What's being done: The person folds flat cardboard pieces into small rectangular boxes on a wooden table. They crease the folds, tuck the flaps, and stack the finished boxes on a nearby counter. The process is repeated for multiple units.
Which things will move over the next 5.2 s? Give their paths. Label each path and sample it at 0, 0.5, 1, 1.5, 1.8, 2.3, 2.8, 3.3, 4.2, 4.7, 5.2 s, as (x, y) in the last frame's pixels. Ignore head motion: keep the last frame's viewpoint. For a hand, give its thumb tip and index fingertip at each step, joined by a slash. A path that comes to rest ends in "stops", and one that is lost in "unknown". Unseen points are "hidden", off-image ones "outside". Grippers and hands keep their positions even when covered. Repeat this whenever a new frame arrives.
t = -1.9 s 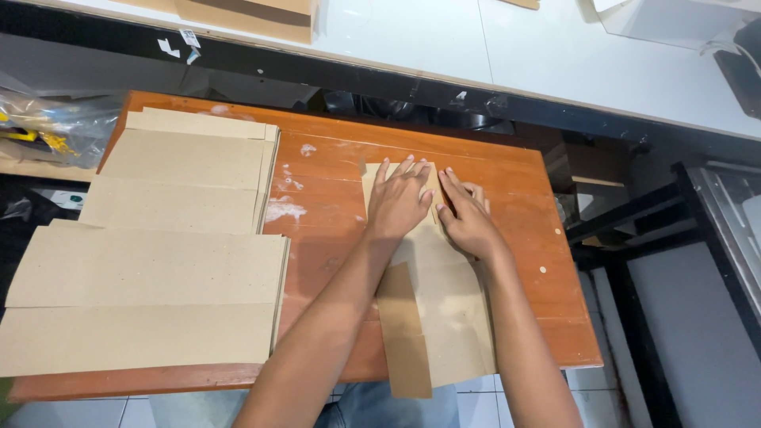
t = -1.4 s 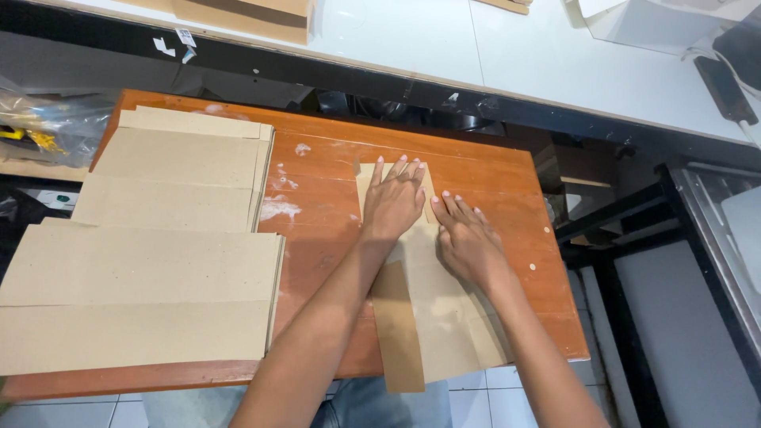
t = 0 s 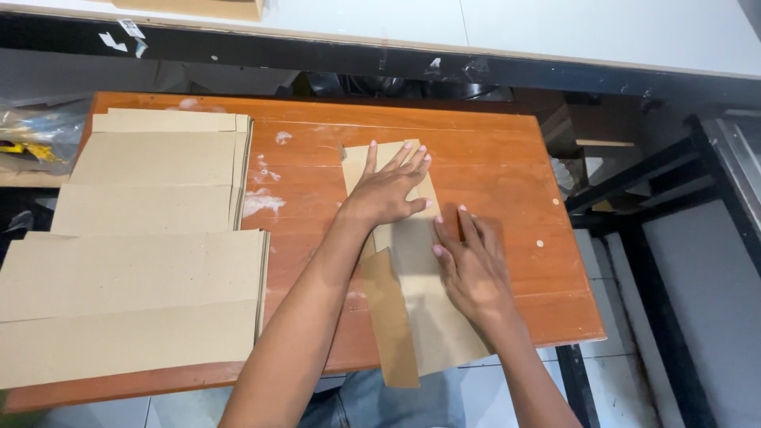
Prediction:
brown cardboard folding box: (414, 262) (419, 262) (409, 257) (405, 259) (406, 258) (412, 266) (412, 263) (409, 265) (401, 252) (406, 253) (403, 260)
left hand: (429, 203)/(428, 163) (441, 222)/(429, 154) (428, 214)/(452, 197) (440, 266)/(457, 194) (443, 262)/(456, 192) (437, 264)/(455, 195) (434, 264)/(454, 196) (385, 196)/(388, 146) (425, 323)/(417, 280) (426, 339)/(411, 276) (399, 369)/(405, 323)
right hand: (437, 242)/(437, 221) (471, 287)/(503, 243) (455, 282)/(444, 274) (452, 265)/(449, 237) (437, 294)/(445, 250) (488, 375)/(488, 337) (514, 362)/(573, 345) (425, 375)/(438, 343) (438, 360)/(454, 307) (476, 405)/(489, 360) (469, 381)/(466, 269)

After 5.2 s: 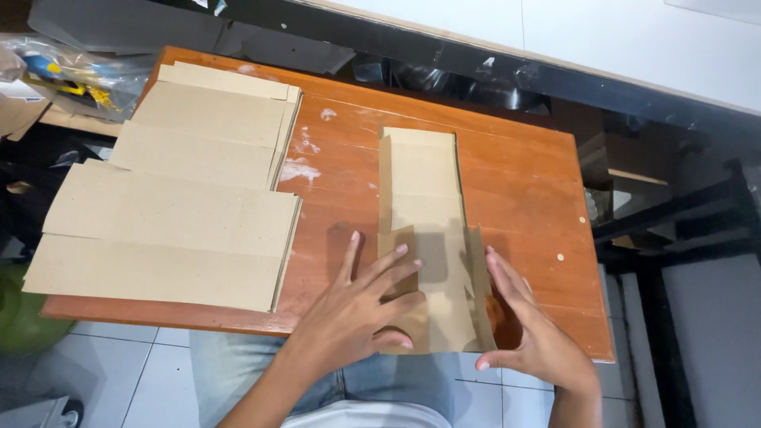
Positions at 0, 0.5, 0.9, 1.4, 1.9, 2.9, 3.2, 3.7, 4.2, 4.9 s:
brown cardboard folding box: (428, 240) (425, 221) (422, 204) (422, 202) (430, 205) (438, 229) (441, 234) (441, 238) (450, 248) (451, 252)
left hand: (407, 344)/(421, 300) (419, 301)/(386, 277) (378, 239)/(373, 169) (379, 238)/(358, 157) (398, 221)/(378, 175) (374, 216)/(396, 170) (393, 225)/(396, 182) (386, 223)/(403, 190) (395, 226)/(410, 192) (396, 226)/(400, 183)
right hand: (475, 367)/(489, 259) (479, 263)/(477, 236) (466, 242)/(454, 212) (475, 243)/(469, 198) (462, 230)/(445, 216) (464, 245)/(513, 204) (480, 236)/(531, 208) (503, 226)/(548, 196) (522, 204)/(571, 184) (541, 191)/(556, 157)

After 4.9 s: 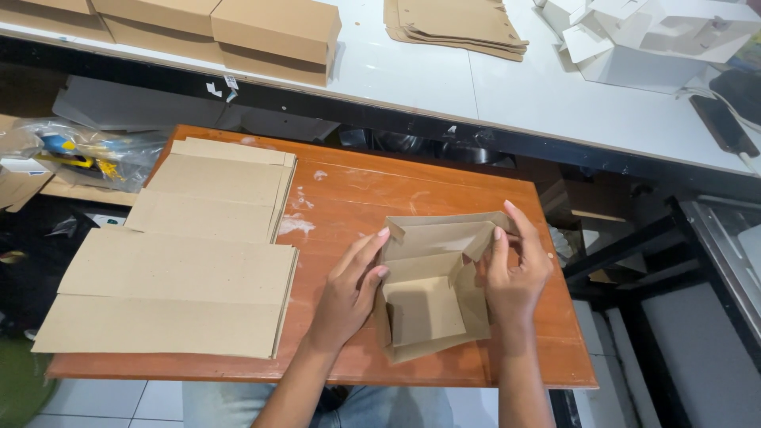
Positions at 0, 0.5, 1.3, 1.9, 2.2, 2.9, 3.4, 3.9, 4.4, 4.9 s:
brown cardboard folding box: (435, 285) (435, 293) (437, 295) (446, 320) (449, 313) (436, 316) (439, 320) (436, 319) (434, 318) (426, 308)
left hand: (386, 265)/(387, 229) (388, 271)/(378, 228) (392, 258)/(396, 228) (396, 324)/(418, 287) (415, 356)/(438, 339) (402, 357)/(422, 339) (415, 378)/(430, 352) (400, 364)/(422, 351) (402, 400)/(412, 352) (384, 356)/(406, 308)
right hand: (505, 229)/(511, 201) (491, 229)/(504, 221) (492, 271)/(483, 249) (467, 299)/(475, 269) (460, 305)/(464, 271) (479, 339)/(477, 291) (473, 327)/(478, 298) (476, 335)/(481, 304) (474, 340)/(482, 309) (464, 345)/(476, 316)

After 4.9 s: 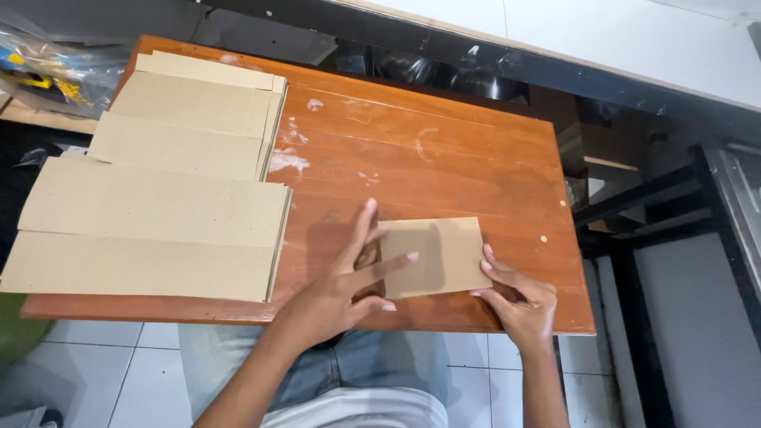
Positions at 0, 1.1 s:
left hand: (386, 305)/(413, 258) (382, 277)/(377, 221)
right hand: (469, 294)/(484, 266) (462, 306)/(459, 212)

